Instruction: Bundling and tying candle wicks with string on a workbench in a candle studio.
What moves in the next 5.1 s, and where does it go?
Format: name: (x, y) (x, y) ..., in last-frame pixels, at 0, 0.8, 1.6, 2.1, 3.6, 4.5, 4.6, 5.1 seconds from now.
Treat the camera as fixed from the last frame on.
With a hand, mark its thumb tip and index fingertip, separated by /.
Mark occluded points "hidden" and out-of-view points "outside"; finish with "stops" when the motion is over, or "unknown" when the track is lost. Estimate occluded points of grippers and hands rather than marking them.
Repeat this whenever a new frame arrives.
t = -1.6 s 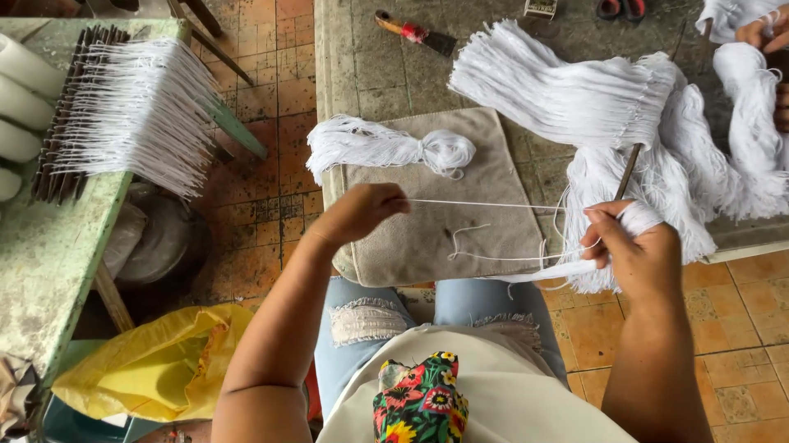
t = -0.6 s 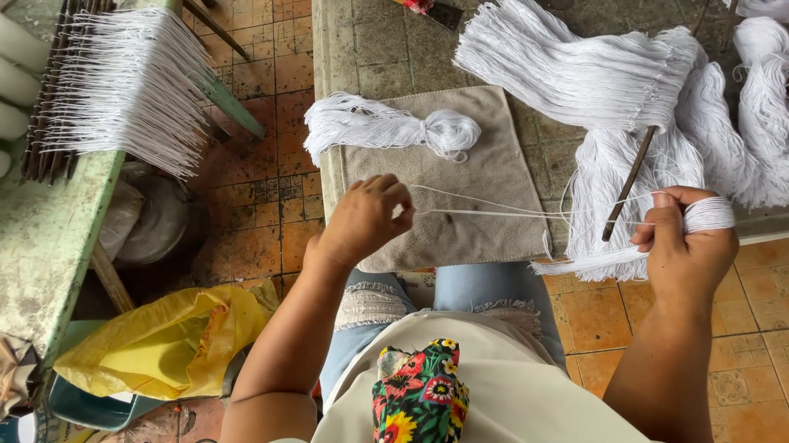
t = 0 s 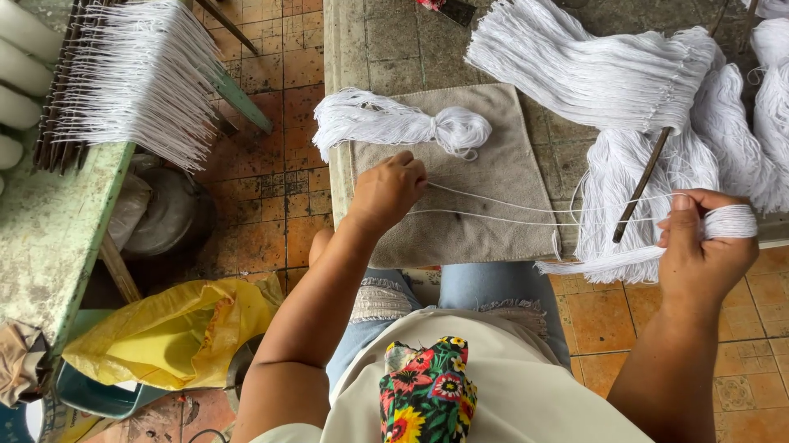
bunch of knotted white wicks: (725, 224) (690, 243) (533, 219) (556, 222) (550, 215) (520, 228) (506, 243) (658, 264)
single white wick string: (542, 215) (532, 223) (413, 203) (410, 202) (409, 213) (411, 213) (411, 213) (563, 225)
left hand: (424, 177)/(415, 182) (397, 212)/(393, 209) (495, 219)/(498, 188) (494, 219)/(491, 215) (494, 211)/(491, 207) (503, 215)/(503, 208) (508, 221)/(506, 214) (486, 204)/(486, 198)
right hand: (684, 194)/(683, 199) (718, 219)/(708, 216) (490, 216)/(490, 213) (502, 213)/(503, 214) (512, 207)/(508, 210) (536, 230)/(523, 247) (483, 276)/(488, 268) (746, 248)/(763, 252)

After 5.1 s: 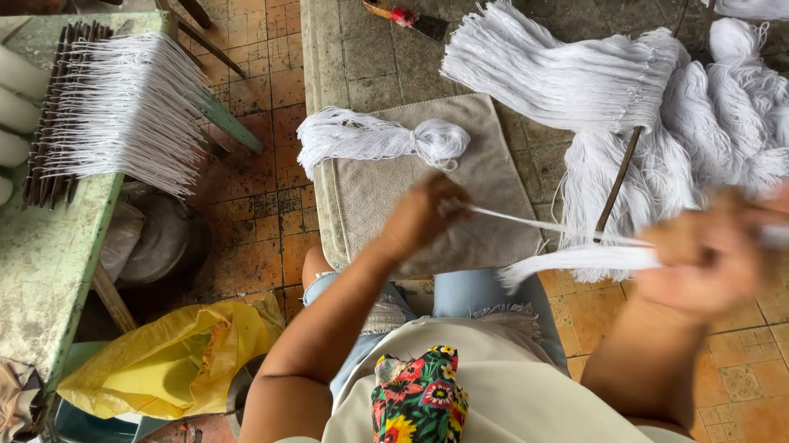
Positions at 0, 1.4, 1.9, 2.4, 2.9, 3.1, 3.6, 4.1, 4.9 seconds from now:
bunch of knotted white wicks: (635, 257) (746, 222) (570, 197) (667, 198) (664, 199) (684, 197) (635, 198) (721, 199) (551, 223)
single white wick string: hidden (531, 188) (501, 206) (493, 201) (502, 208) (506, 205) (475, 216) (509, 179) (395, 208)
left hand: (468, 209)/(468, 203) (424, 139)/(427, 125) (483, 211)/(486, 209) (374, 192)/(371, 195) (411, 185)/(405, 184) (399, 186)/(395, 185) (367, 207)/(358, 205) (340, 192)/(337, 186) (485, 205)/(482, 201)
right hand: (717, 237)/(732, 239) (741, 160)/(705, 172) (530, 207)/(528, 203) (625, 196)/(630, 198) (618, 193)/(623, 194) (649, 188)/(651, 152) (591, 191)/(594, 162) (667, 173)/(707, 142) (491, 202)/(513, 167)

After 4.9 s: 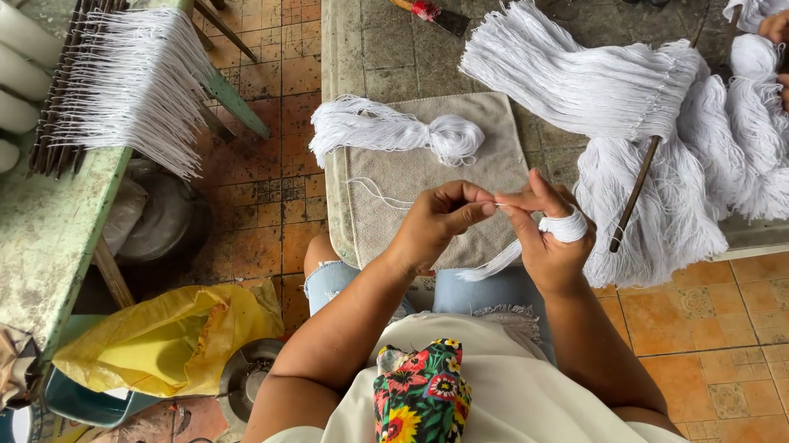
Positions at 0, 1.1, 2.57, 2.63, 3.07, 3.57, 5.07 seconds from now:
bunch of knotted white wicks: (562, 226) (532, 212) (726, 190) (593, 159) (474, 151) (731, 246) (599, 236)
single white wick string: hidden hidden hidden hidden hidden (600, 186) (499, 188)
left hand: (496, 205)/(494, 201) (485, 209)/(486, 209) (425, 148)/(429, 140) (430, 144)/(438, 133) (439, 143)/(441, 131) (432, 134)/(433, 110) (407, 188)/(410, 197)
right hand: (503, 202)/(530, 168) (493, 203)/(492, 206) (651, 178)/(669, 166) (553, 153)/(563, 140) (449, 156)/(450, 151) outside (630, 194)/(622, 190)

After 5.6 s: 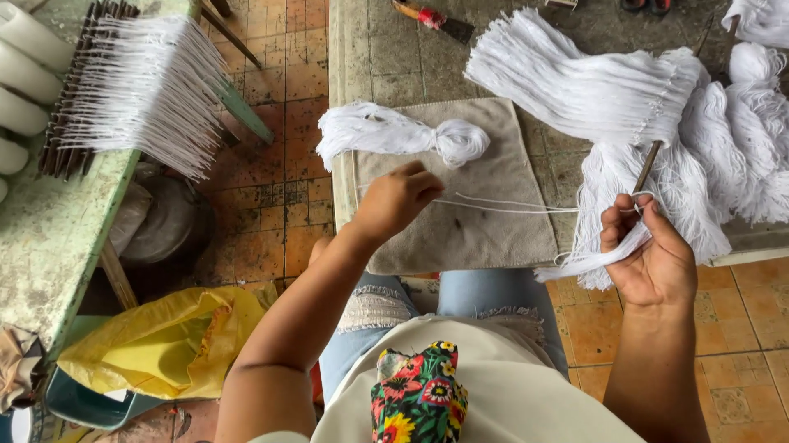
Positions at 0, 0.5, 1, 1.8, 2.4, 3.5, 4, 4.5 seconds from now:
bunch of knotted white wicks: (616, 250) (624, 266) (603, 236) (617, 228) (544, 214) (537, 216) (494, 243) (675, 235)
single white wick string: (518, 207) (544, 205) (488, 217) (482, 206) (406, 199) (405, 198) (406, 200) hidden
left hand: (441, 191)/(436, 190) (430, 176)/(428, 178) (379, 187)/(374, 185) (391, 172)/(389, 180) (496, 218)/(493, 212) (489, 218)/(483, 211) (489, 209)/(492, 207) (434, 173)/(430, 180)
right hand: (647, 205)/(643, 203) (702, 216)/(697, 219) (590, 231)/(585, 231) (568, 215)/(570, 214) (505, 205)/(499, 207) (499, 207)/(498, 211) (504, 253)/(489, 233) (699, 264)/(707, 249)

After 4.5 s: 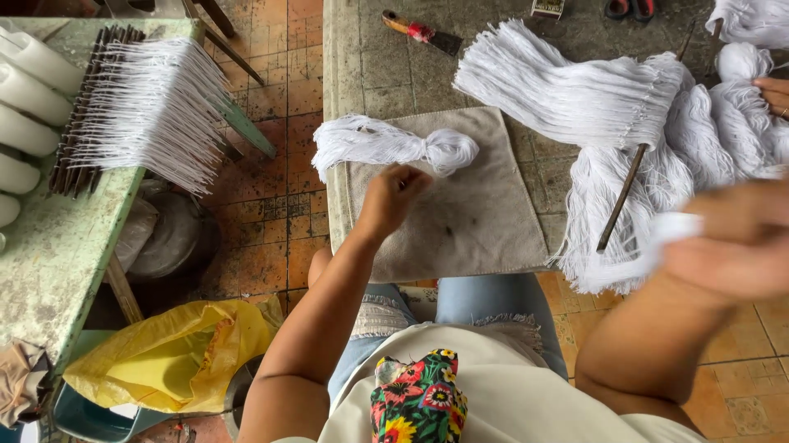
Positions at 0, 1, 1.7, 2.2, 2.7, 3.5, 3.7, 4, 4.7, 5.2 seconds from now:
bunch of knotted white wicks: (666, 234) (472, 160) (668, 153) (700, 195) (569, 204) (657, 219) (704, 222) (687, 219) (723, 235) (529, 234)
single white wick string: hidden hidden (504, 140) (524, 219) (490, 211) (501, 226) (518, 209) (502, 212) (525, 193) (396, 204)
left hand: (428, 180)/(425, 187) (417, 151)/(410, 127) (416, 143)/(408, 125) (427, 159)/(428, 142) (454, 207)/(460, 211) (417, 205)/(413, 205) (403, 197)/(398, 195) (381, 195)/(379, 192) (363, 185)/(361, 176) (487, 222)/(489, 184)
right hand: (691, 262)/(697, 247) (440, 174)/(442, 158) (663, 103)/(673, 106) (599, 195)/(601, 188) (529, 204)/(528, 202) (620, 213)/(615, 203) (665, 206)/(664, 184) (648, 206)/(644, 188) (684, 209)/(721, 180) (477, 208)/(496, 178)

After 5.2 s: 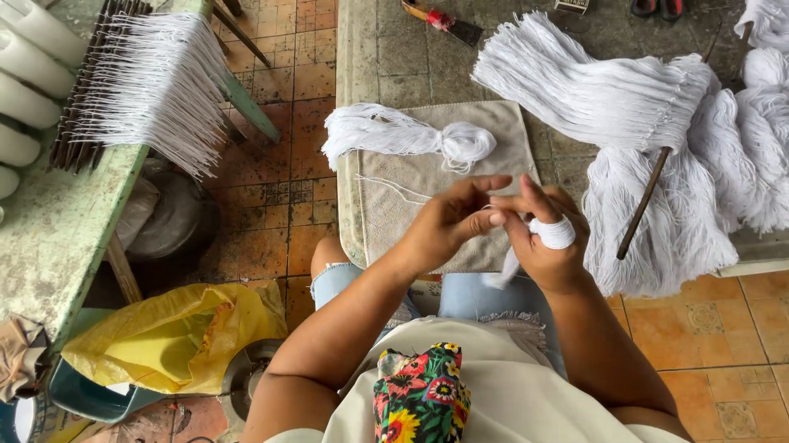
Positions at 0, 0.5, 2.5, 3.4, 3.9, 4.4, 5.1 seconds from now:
bunch of knotted white wicks: (551, 233) (497, 257) hidden (474, 155) (493, 170) (739, 157) (635, 172)
single white wick string: hidden hidden hidden hidden (478, 134) (581, 183) (506, 188)
left hand: (507, 217)/(510, 178) (505, 227)/(508, 220) (434, 140)/(432, 143) (443, 157)/(438, 155) (436, 137)/(427, 107) (442, 139)/(435, 112) (426, 187)/(422, 196)
right hand: (496, 203)/(521, 172) (496, 212)/(485, 219) unknown

